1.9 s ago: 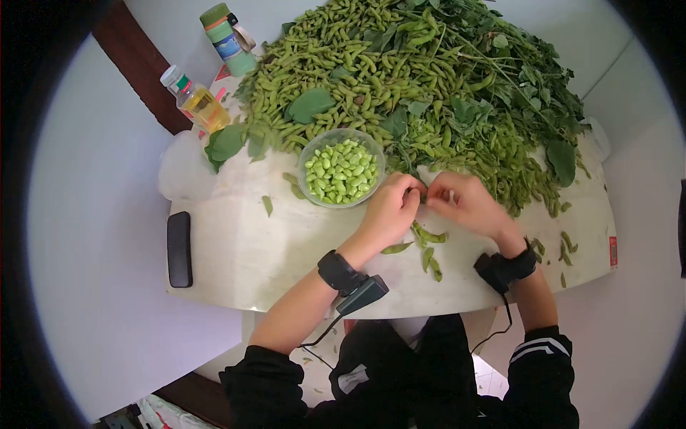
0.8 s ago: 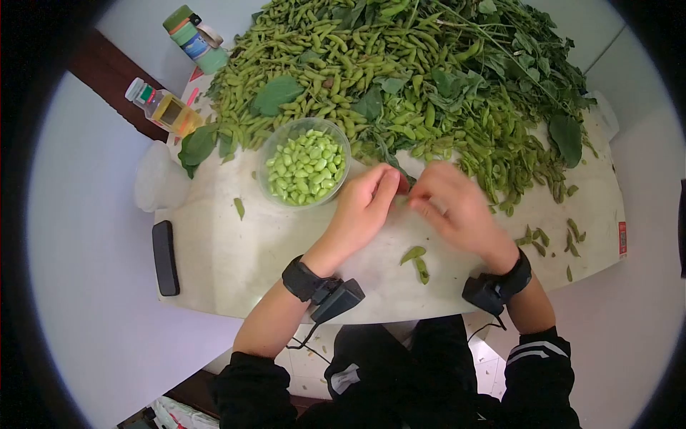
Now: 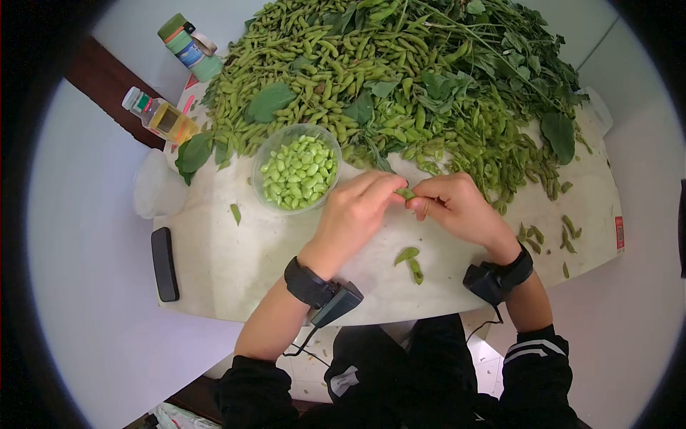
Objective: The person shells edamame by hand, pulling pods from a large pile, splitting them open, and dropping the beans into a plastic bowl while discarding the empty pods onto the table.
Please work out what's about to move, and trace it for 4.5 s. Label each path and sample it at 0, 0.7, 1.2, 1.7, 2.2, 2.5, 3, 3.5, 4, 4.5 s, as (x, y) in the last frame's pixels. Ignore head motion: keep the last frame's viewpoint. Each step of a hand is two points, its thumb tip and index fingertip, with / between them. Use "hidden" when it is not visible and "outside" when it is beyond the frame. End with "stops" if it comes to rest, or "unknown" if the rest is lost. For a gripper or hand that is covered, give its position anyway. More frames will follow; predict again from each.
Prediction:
green edamame pod: (406, 194) (411, 189) (408, 195) (411, 213) (410, 201) (409, 194) (402, 191) (396, 188) (389, 184) (404, 201)
left hand: (391, 193)/(398, 183) (400, 190)/(400, 195) (400, 195)/(399, 197) (407, 198)/(412, 218) (405, 199)/(406, 192) (408, 200)/(403, 192) (404, 206)/(407, 210) (398, 197)/(404, 204) (382, 171)/(396, 186) (396, 186)/(410, 203)
right hand: (416, 206)/(422, 209) (416, 198)/(421, 189) (417, 199)/(419, 193) (425, 224)/(427, 220) (413, 198)/(423, 199) (414, 198)/(421, 192) (417, 211)/(423, 198) (412, 213)/(426, 205) (438, 171)/(445, 170) (417, 204)/(414, 192)

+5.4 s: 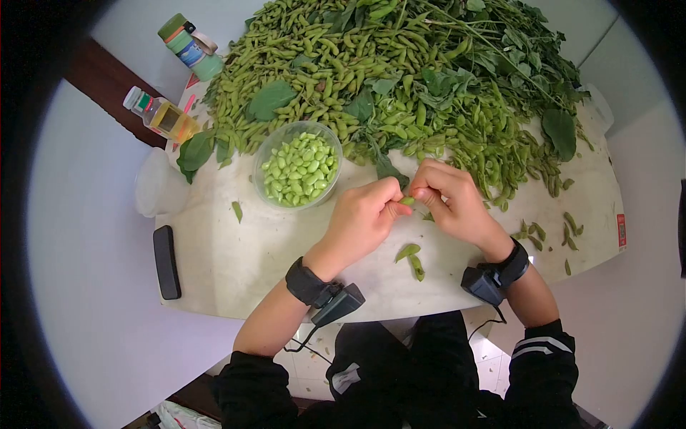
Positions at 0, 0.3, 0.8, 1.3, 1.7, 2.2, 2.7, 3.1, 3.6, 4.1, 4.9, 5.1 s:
green edamame pod: (406, 201) (406, 194) (407, 198) (413, 222) (409, 188) (409, 189) (411, 188) (412, 194) (415, 188) (407, 186) stops
left hand: (401, 202)/(388, 204) (405, 201)/(394, 203) (401, 204)/(393, 199) (406, 223)/(400, 218) (403, 191)/(401, 195) (402, 199)/(405, 190) (404, 203)/(401, 192) (401, 212)/(405, 195) (408, 210)/(407, 187) (402, 198)/(396, 190) (394, 181)/(401, 193) (394, 181)/(400, 192)
right hand: (417, 195)/(421, 193) (418, 191)/(419, 188) (423, 201)/(418, 195) (431, 219)/(428, 219) (425, 200)/(423, 197) (423, 203)/(426, 200) (415, 202)/(424, 198) (414, 206)/(422, 206) (419, 198)/(423, 200) (412, 189)/(414, 179) (421, 189)/(415, 175) (418, 189)/(412, 176)

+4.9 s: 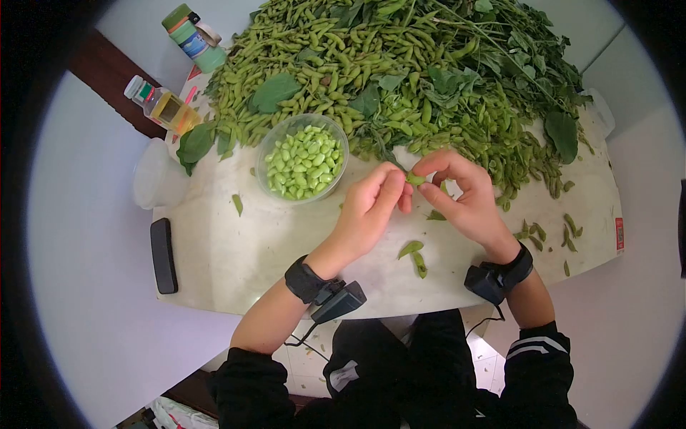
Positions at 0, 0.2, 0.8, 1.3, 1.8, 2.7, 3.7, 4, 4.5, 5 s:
green edamame pod: (415, 179) (412, 178) (415, 190) (446, 164) (415, 182) (416, 198) (411, 187) stops
left hand: (401, 176)/(407, 189) (401, 177)/(406, 188) (406, 189)/(408, 201) (400, 184)/(400, 196) (412, 188)/(408, 182) (415, 201)/(404, 196) (420, 197)/(404, 191) (415, 185)/(413, 188) (405, 181)/(409, 178) (410, 186)/(413, 182)
right hand: (427, 186)/(422, 172) (425, 186)/(419, 173) (418, 194)/(414, 185) (451, 162)/(438, 161) (424, 182)/(417, 173) (418, 189)/(423, 193) (418, 181)/(424, 183) (419, 182)/(421, 187) (423, 178)/(420, 190) (422, 189)/(426, 196)

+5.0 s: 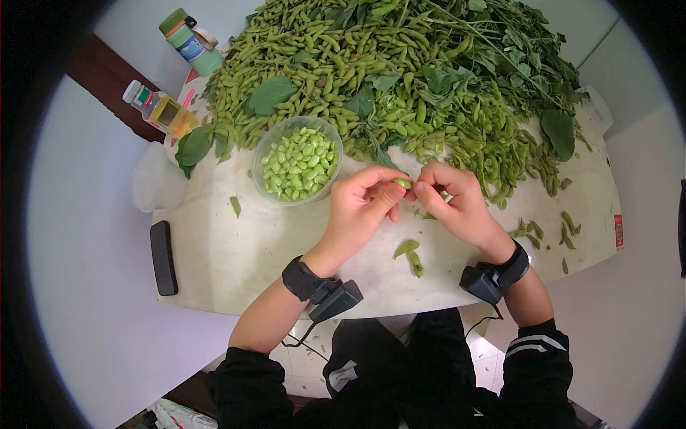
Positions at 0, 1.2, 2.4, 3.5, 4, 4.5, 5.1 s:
green edamame pod: (404, 183) (405, 187) (409, 189) (408, 191) (406, 176) (438, 184) hidden
left hand: (404, 185)/(407, 182) (402, 196)/(405, 186) (409, 195)/(404, 189) (404, 185)/(404, 198) (405, 184)/(407, 195) (395, 173)/(399, 172) (394, 171)/(395, 170)
right hand: (416, 189)/(421, 195) (417, 192)/(420, 184) (416, 182)/(420, 186) (411, 193)/(416, 197) (411, 185)/(421, 190) (445, 156)/(454, 170) (433, 177)/(430, 174)

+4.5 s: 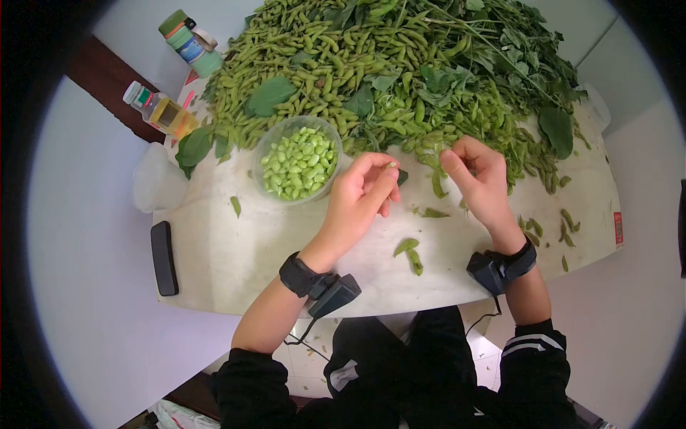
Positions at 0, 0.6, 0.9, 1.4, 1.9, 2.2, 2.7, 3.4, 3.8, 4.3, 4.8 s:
curved green edamame pod: (406, 245) (406, 245) (406, 245) (414, 217) (421, 188) (418, 182) (414, 187) (411, 194) (410, 195) (408, 194) (403, 197)
short green edamame pod: (415, 262) (415, 262) (415, 262) (407, 225) (412, 217) stops
left hand: (394, 171)/(398, 170) (393, 169)/(395, 168) (395, 174)/(393, 173) (384, 176)/(388, 179) (413, 192)/(413, 196) (411, 198)/(411, 199) (407, 203)/(401, 189) (404, 202)/(403, 187) (407, 199)/(392, 200) (406, 192)/(397, 202) (401, 188)/(397, 211)
right hand: (444, 154)/(453, 168) (432, 176)/(429, 172) (423, 249)/(411, 236) (426, 234)/(426, 225) (426, 193)/(433, 189) (426, 190)/(424, 184) (429, 190)/(429, 186) (416, 190)/(422, 200) (413, 193)/(416, 202) (413, 194)/(414, 204) (406, 207)/(412, 207)

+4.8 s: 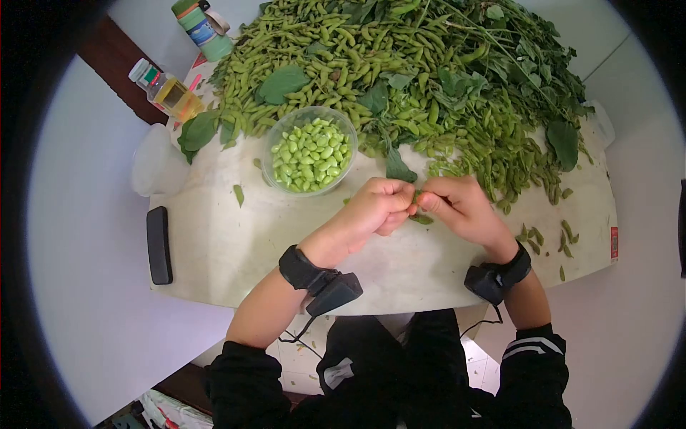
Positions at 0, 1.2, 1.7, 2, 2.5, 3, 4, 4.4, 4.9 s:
curved green edamame pod: (416, 197) (424, 186) (428, 181) (430, 178) (434, 173) (423, 178) (417, 182) (420, 188) (417, 180)
short green edamame pod: (421, 219) (421, 219) (421, 219) (426, 220) (426, 189) (423, 187) (406, 228) stops
left hand: (415, 188)/(409, 211) (426, 195)/(417, 185) (415, 189)/(419, 179) (416, 214)/(413, 203) (417, 189)/(408, 194) (415, 185)/(404, 191) (421, 194)/(416, 179) (415, 191)/(411, 186) (409, 185)/(411, 179)
right hand: (419, 207)/(424, 208) (436, 172)/(430, 201) (431, 184)/(422, 209) (454, 166)/(460, 185) (448, 163)/(442, 183) (431, 178)/(431, 205) (427, 186)/(427, 196) (424, 197)/(424, 205) (425, 186)/(426, 189)

